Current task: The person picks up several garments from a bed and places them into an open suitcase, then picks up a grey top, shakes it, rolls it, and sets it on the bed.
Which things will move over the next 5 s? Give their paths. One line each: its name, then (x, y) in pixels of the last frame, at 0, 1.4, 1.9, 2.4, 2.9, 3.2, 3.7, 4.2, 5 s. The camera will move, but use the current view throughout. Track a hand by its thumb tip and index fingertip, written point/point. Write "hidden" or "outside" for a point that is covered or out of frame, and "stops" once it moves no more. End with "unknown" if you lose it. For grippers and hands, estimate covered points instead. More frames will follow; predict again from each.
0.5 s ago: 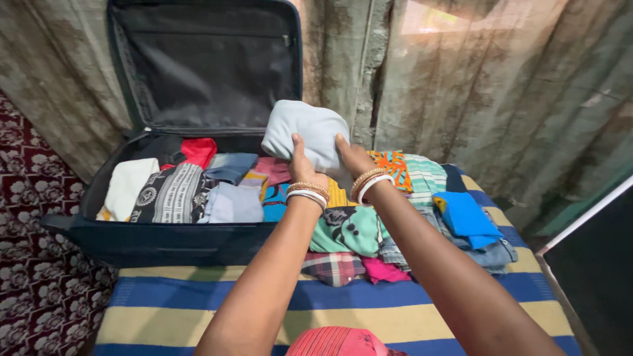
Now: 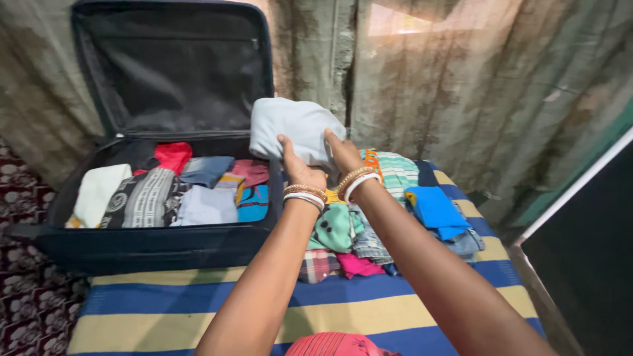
light grey top: (295, 129) (326, 151) (332, 161) (366, 170) (372, 204) (374, 210) (378, 214) (378, 214) (373, 213)
left hand: (279, 136)/(303, 128) (343, 151)/(328, 132) (293, 167)/(305, 172) (339, 173)/(332, 169) (348, 203)/(338, 197) (360, 209)/(344, 190) (374, 229)/(366, 204) (376, 239)/(354, 201) (359, 241)/(339, 209)
right hand: (326, 127)/(323, 141) (335, 152)/(332, 150) (352, 154)/(348, 151) (393, 167)/(390, 165) (395, 203)/(391, 203) (391, 209)/(389, 210) (396, 203)/(399, 191) (374, 229)/(376, 205) (375, 230)/(377, 206)

